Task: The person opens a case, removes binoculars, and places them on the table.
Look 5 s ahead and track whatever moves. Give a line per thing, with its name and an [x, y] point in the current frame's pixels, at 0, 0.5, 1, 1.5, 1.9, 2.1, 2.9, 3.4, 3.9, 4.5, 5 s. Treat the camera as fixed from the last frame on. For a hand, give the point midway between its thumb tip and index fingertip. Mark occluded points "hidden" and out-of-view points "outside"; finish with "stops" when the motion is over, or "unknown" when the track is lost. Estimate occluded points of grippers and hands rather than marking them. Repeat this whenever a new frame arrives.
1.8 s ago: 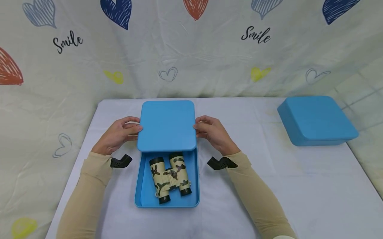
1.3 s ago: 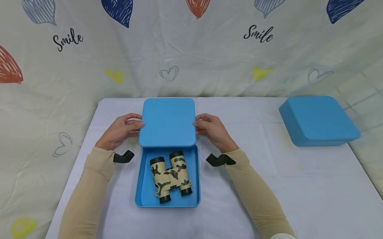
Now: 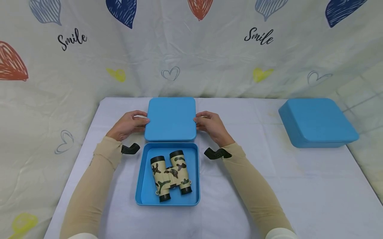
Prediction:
left hand: [153, 118] [156, 119] [157, 120] [158, 122] [156, 120] [156, 120] [145, 129] [138, 139] [144, 148] [148, 155] [148, 154]
right hand: [199, 117] [200, 119] [201, 121] [201, 121] [202, 121] [202, 122] [206, 126] [204, 131] [196, 144] [183, 164] [177, 174]

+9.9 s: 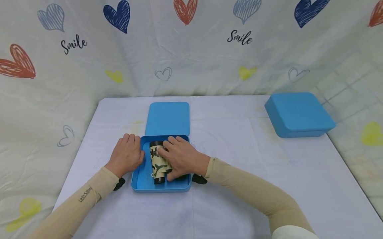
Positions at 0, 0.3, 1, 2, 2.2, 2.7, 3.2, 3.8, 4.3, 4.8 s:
camouflage binoculars: [168, 161] [168, 160] [171, 156] [184, 149] [186, 149] [191, 147] [196, 145] [202, 144] [206, 144] [209, 145]
right hand: [168, 166] [169, 166] [172, 161] [185, 154] [187, 153] [193, 152] [198, 150] [204, 149] [208, 149] [211, 150]

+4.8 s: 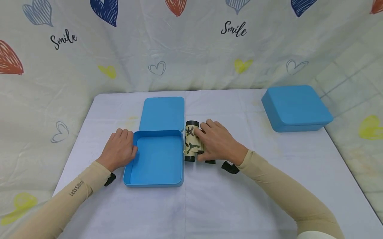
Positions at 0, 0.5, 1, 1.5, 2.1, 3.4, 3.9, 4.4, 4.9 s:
blue plastic box with lid: [297, 108] [297, 108] [297, 108] [297, 108] [297, 108] [297, 108] [297, 108] [295, 109] [290, 113]
left hand: [135, 144] [134, 144] [135, 144] [135, 144] [135, 141] [231, 103] [253, 104] [267, 107] [271, 117]
right hand: [203, 146] [203, 150] [203, 153] [203, 153] [205, 153] [297, 113] [315, 105] [319, 109] [313, 115]

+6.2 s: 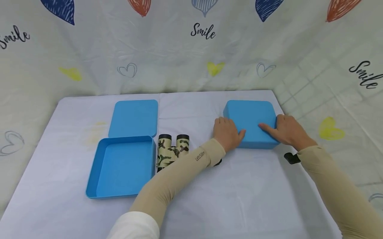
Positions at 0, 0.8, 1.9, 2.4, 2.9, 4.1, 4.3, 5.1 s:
blue plastic box with lid: [251, 123] [248, 127] [242, 132] [240, 134] [238, 136] [233, 144] [231, 145] [226, 150]
left hand: [242, 131] [239, 136] [231, 135] [229, 137] [226, 141] [220, 149] [219, 151] [212, 156]
right hand: [276, 125] [274, 129] [268, 132] [266, 135] [264, 137] [259, 146] [258, 148] [253, 153]

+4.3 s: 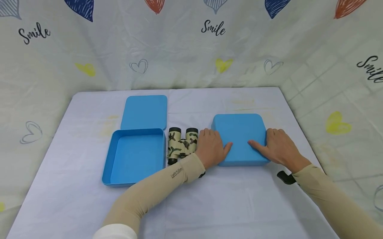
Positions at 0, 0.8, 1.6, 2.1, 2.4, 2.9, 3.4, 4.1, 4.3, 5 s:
blue plastic box with lid: [240, 139] [235, 143] [230, 145] stops
left hand: [228, 144] [221, 149] [216, 152] [214, 154] [213, 153] [211, 148] [209, 143] stops
right hand: [266, 142] [261, 147] [256, 150] [254, 151] [254, 151] [254, 150] stops

